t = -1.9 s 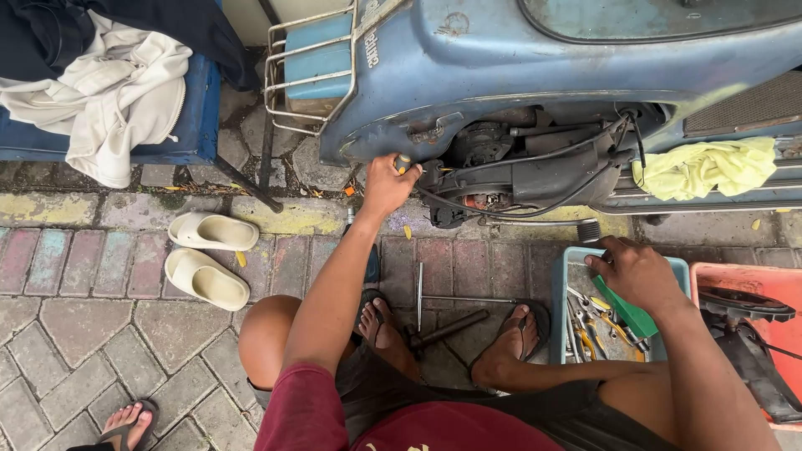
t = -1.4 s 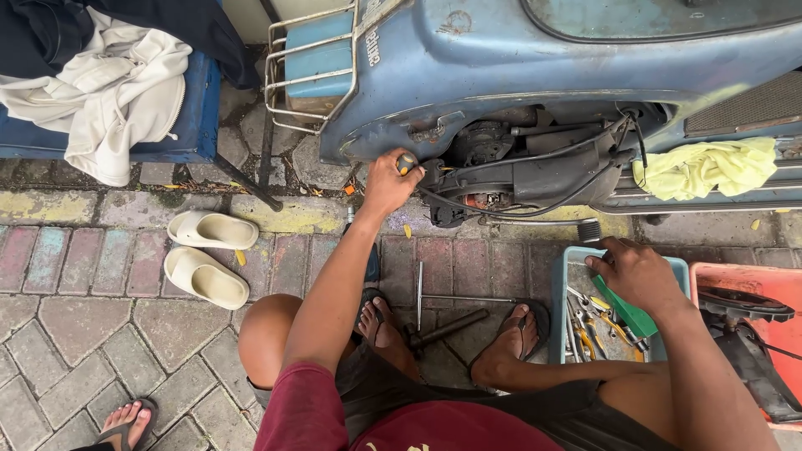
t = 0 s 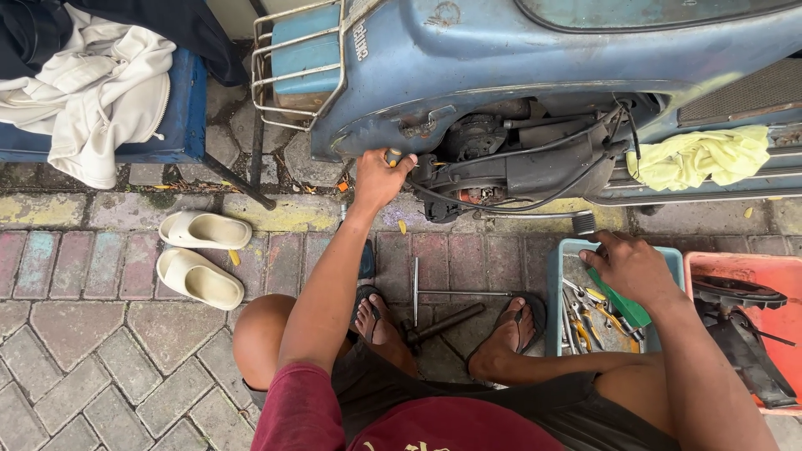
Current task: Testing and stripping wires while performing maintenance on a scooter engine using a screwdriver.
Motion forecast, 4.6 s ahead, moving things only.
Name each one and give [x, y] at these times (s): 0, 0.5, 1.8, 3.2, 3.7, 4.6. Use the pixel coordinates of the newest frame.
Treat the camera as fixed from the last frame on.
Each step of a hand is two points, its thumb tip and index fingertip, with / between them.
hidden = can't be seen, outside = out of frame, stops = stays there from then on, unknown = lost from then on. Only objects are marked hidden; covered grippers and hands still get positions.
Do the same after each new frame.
yellow and black screwdriver: [392, 158] [393, 158] [394, 161] [470, 241] [434, 240] [431, 259]
small dark plastic cover: [425, 167] [425, 167] [425, 167] [502, 253] hidden hidden
left hand: [415, 157]/[396, 174] [412, 160]/[396, 174] [408, 170]/[407, 168] [495, 252]/[492, 258] [462, 226]/[461, 221] [394, 219]/[411, 227]
right hand: [586, 257]/[599, 242] [587, 257]/[600, 238] [587, 258]/[597, 240] [510, 255]/[502, 254] [709, 314]/[723, 324] [521, 284]/[528, 273]

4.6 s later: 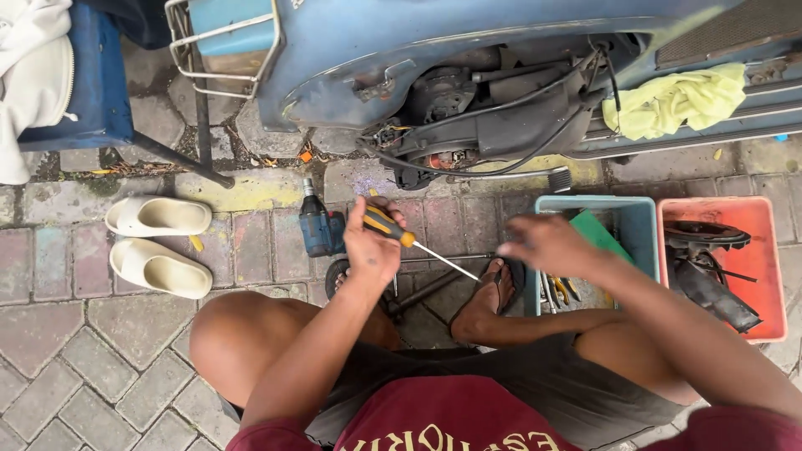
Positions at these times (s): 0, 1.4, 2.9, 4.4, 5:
yellow and black screwdriver: [405, 237] [397, 266] [270, 117] [279, 123] [277, 100]
left hand: [361, 196]/[381, 204] [306, 181]/[302, 163] [271, 106]/[223, 89] [278, 114]/[242, 104] [282, 94]/[196, 67]
right hand: [501, 254]/[507, 241] [404, 271]/[397, 265] [431, 148]/[434, 124] [436, 144]/[433, 123] [438, 145]/[435, 125]

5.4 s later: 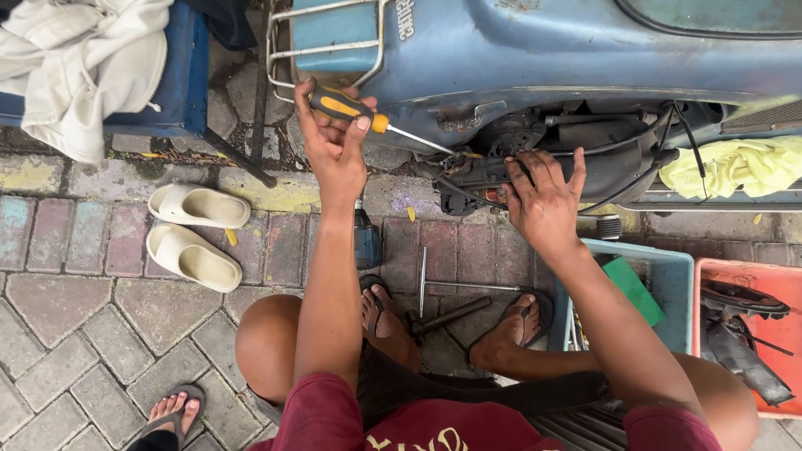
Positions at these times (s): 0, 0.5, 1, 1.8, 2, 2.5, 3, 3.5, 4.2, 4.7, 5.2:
yellow and black screwdriver: [372, 120] [413, 137] [360, 146] [362, 147] [366, 145] [381, 135] [382, 142] [376, 140] [374, 137] [380, 129] [376, 135]
left hand: [364, 114]/[315, 81] [419, 140]/[376, 105] [348, 142]/[287, 115] [350, 144]/[292, 119] [356, 142]/[300, 109] [375, 134]/[339, 99] [382, 137]/[332, 103] [368, 127]/[288, 96] [382, 134]/[296, 96] [398, 138]/[374, 109] [417, 143]/[397, 117]
right hand: [506, 181]/[507, 162] [464, 168]/[477, 146] [464, 179]/[471, 148] [463, 178]/[466, 150] [463, 177]/[467, 149] [459, 182]/[467, 149] stops

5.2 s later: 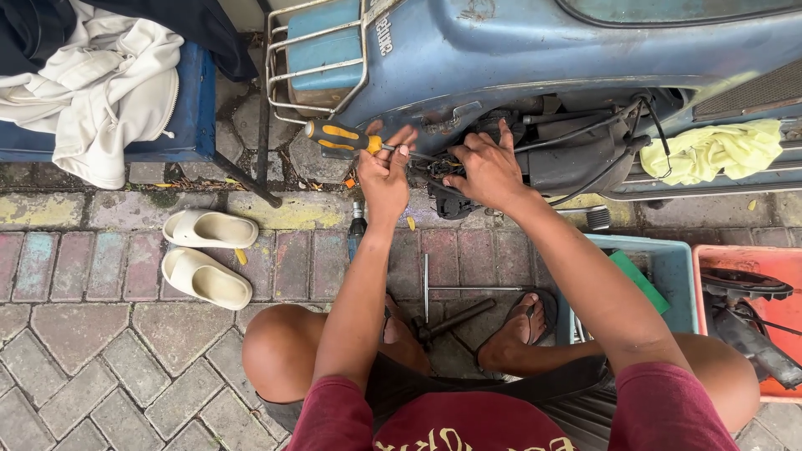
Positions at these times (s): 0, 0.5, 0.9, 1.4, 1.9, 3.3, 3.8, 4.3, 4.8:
yellow and black screwdriver: [368, 143] [370, 137] [367, 141] [371, 140] [375, 136] [341, 150] [352, 145] [332, 129] [332, 140]
left hand: [406, 147]/[386, 125] [406, 141]/[408, 136] [413, 149]/[406, 131] [421, 146]/[410, 143] [414, 146]/[411, 136] [385, 149]/[382, 142] [385, 155]/[386, 148] [335, 153]/[319, 129] [336, 151]/[337, 139]
right hand: [446, 181]/[453, 154] [447, 181]/[453, 154] [448, 181]/[453, 154] [449, 181]/[454, 154] [449, 182]/[454, 154] [438, 156]/[446, 153] [477, 152]/[479, 149] [768, 292]/[771, 315] [793, 239]/[793, 251]

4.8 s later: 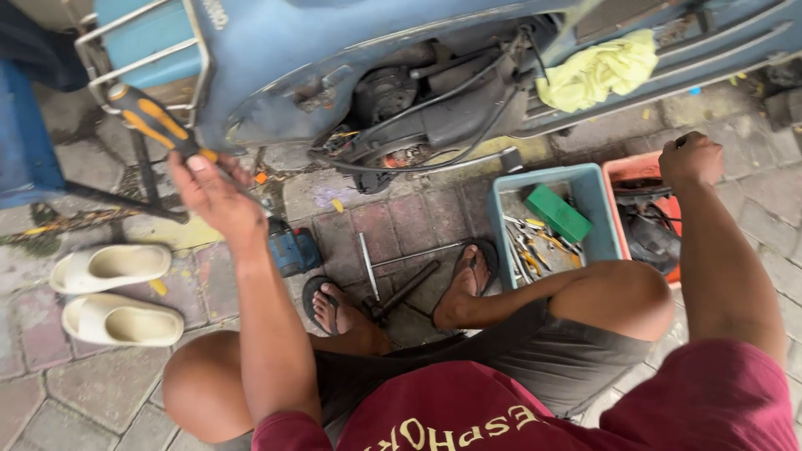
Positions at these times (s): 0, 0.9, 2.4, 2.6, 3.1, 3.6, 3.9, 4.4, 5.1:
yellow and black screwdriver: [188, 145] [219, 154] [221, 151] [219, 153] [223, 161] [229, 162] [230, 162] [221, 156] [221, 154]
left hand: [196, 158]/[195, 143] [220, 157]/[213, 144] [231, 155]/[124, 157] [202, 153]/[122, 140] [212, 161]/[133, 154] [222, 159]/[148, 155] [220, 162]/[151, 155] [208, 160]/[135, 145] [205, 163]/[137, 136]
right hand: [675, 144]/[677, 155] [357, 145]/[352, 137] [354, 145]/[354, 138] [353, 142]/[355, 137] [355, 139]/[339, 126] [352, 158]/[343, 130] stops

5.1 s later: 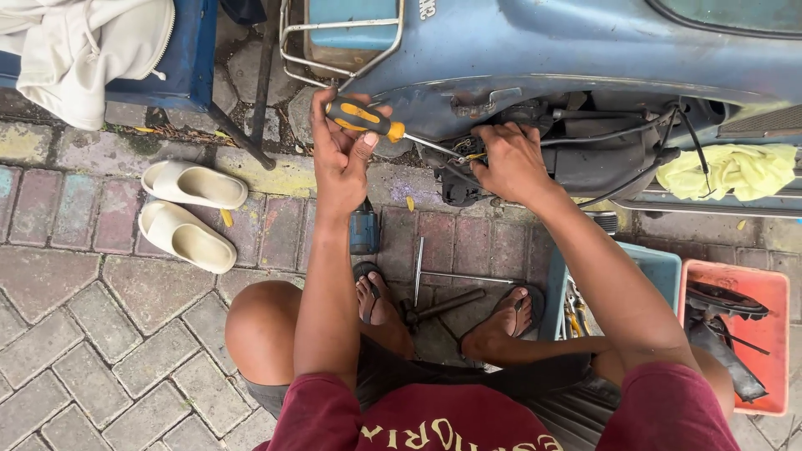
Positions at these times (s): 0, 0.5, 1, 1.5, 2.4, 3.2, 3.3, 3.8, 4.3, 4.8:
yellow and black screwdriver: [388, 128] [379, 133] [375, 144] [377, 131] [381, 136] stops
left hand: [370, 131]/[330, 88] [365, 129]/[332, 97] [362, 134]/[314, 110] [365, 129]/[315, 94] [382, 131]/[295, 99] [364, 129]/[308, 86] stops
right hand: [476, 166]/[475, 136] [467, 172]/[468, 143] [469, 173]/[469, 141] [475, 146]/[477, 142] [486, 144]/[483, 134] [493, 171]/[494, 147] [493, 173]/[493, 147] [476, 160]/[478, 155] stops

